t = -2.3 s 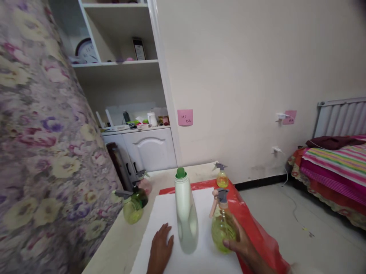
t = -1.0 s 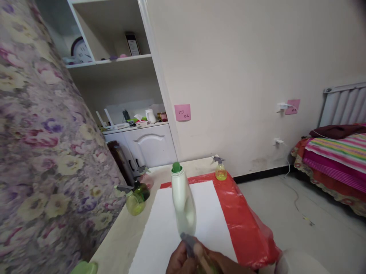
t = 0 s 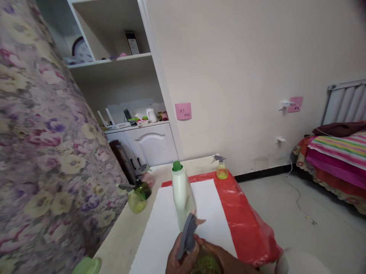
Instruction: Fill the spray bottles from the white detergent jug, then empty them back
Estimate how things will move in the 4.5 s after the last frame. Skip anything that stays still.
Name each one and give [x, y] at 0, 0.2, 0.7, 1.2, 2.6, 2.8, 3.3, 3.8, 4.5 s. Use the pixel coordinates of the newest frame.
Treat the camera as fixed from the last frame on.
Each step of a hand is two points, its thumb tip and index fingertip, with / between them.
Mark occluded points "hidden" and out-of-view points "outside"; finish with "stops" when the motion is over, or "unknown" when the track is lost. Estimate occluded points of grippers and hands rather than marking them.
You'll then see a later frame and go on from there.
ribbed yellow-green spray bottle: [206, 263] [207, 265] [206, 270] [206, 272] [204, 263] stops
gray spray head with peach trigger: [189, 235] [190, 234] [190, 234] [189, 233] [169, 223] [170, 222] [174, 221] [170, 224] [165, 229]
left hand: [195, 248]/[196, 228] [193, 248]/[198, 232] [197, 247]/[198, 231] [195, 246]/[200, 233] [179, 229]/[178, 218] [179, 229]/[180, 218] [186, 231]/[183, 219] [179, 233]/[178, 215] [179, 230]/[174, 219]
right hand: outside/[186, 244] outside/[189, 242] outside/[192, 240] outside/[193, 243] outside/[198, 246] outside/[198, 246] outside/[198, 245] stops

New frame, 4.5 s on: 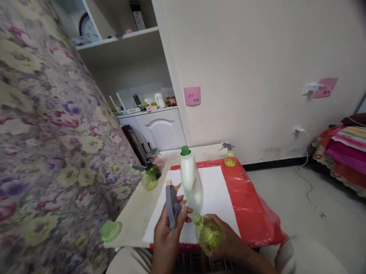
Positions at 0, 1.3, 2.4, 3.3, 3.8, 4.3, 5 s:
ribbed yellow-green spray bottle: [208, 234] [216, 223] [201, 155] [198, 151] [198, 150] [197, 149] [196, 147]
gray spray head with peach trigger: [172, 205] [135, 210] [178, 213] stops
left hand: [185, 207]/[181, 197] [143, 209]/[140, 201] [168, 224]/[178, 211] stops
right hand: [210, 260]/[204, 219] [216, 241]/[213, 205] [204, 163]/[200, 145] [206, 158]/[198, 143] [207, 156]/[197, 141] [206, 154]/[195, 141] [206, 153]/[195, 139]

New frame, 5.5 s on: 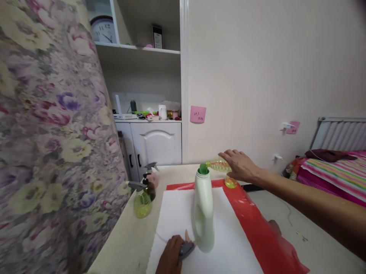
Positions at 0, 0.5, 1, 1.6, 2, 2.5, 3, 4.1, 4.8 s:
ribbed yellow-green spray bottle: [220, 164] [220, 164] [220, 164] [220, 163] [220, 163] [219, 162] [219, 162] [217, 160] [214, 158]
right hand: [232, 171]/[220, 156] [233, 170]/[220, 156] [232, 169]/[220, 156] [232, 168]/[219, 155] [232, 168]/[218, 155] [232, 167]/[217, 155] [232, 166]/[217, 155] [231, 161]/[216, 154] [221, 157]/[211, 154]

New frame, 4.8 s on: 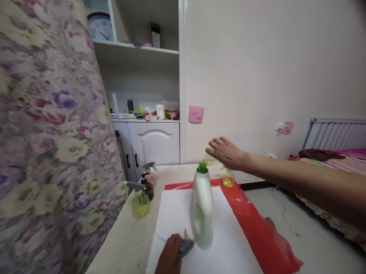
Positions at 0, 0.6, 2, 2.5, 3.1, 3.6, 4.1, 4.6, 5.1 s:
ribbed yellow-green spray bottle: [213, 157] [212, 152] [250, 245] [246, 250] [245, 249] [245, 247] [241, 256] [238, 260] [242, 260]
gray spray head with peach trigger: [186, 246] [186, 246] [188, 248] [203, 221] [225, 209] [233, 221] [224, 233] [213, 235] [214, 233]
left hand: [175, 264]/[186, 245] [174, 264]/[186, 248] [180, 263]/[183, 241] [218, 223]/[200, 204] [238, 214]/[219, 197] [243, 225]/[226, 208] [234, 236]/[221, 220] [228, 242]/[213, 223] [227, 238]/[212, 221]
right hand: [220, 156]/[210, 153] [215, 164]/[203, 161] [250, 257]/[249, 228] [246, 268]/[244, 232] [244, 267]/[242, 231] [243, 269]/[241, 228] outside/[241, 238] outside/[240, 240] outside/[242, 236]

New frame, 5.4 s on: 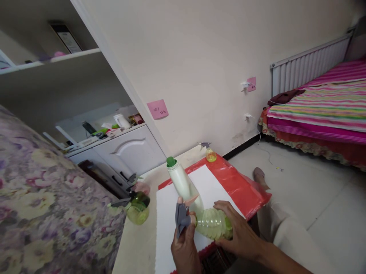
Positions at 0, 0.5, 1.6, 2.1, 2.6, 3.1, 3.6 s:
ribbed yellow-green spray bottle: [213, 224] [213, 226] [211, 230] [208, 230] [205, 234] [199, 238] [178, 251]
gray spray head with peach trigger: [182, 217] [179, 215] [178, 218] [175, 219] [173, 220] [171, 222] [158, 229]
left hand: [192, 218]/[184, 208] [189, 215]/[187, 210] [187, 221]/[180, 209] [185, 223]/[181, 213] [184, 223]/[186, 216] [181, 225]/[174, 212] [165, 235]/[160, 225]
right hand: [221, 242]/[213, 210] [218, 242]/[214, 212] [221, 217]/[212, 224] [220, 225]/[211, 224] [218, 230]/[207, 228] [213, 231]/[202, 229] [210, 237]/[205, 233]

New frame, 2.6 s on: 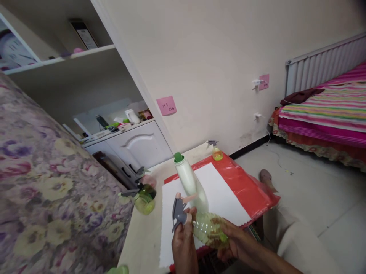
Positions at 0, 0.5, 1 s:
ribbed yellow-green spray bottle: [209, 229] [204, 232] [183, 241]
gray spray head with peach trigger: [180, 212] [178, 214] [164, 220]
left hand: [190, 216]/[192, 209] [188, 218]/[181, 205] [171, 225]/[166, 216]
right hand: [223, 226]/[211, 223] [219, 226]/[207, 224] [214, 232]/[209, 228]

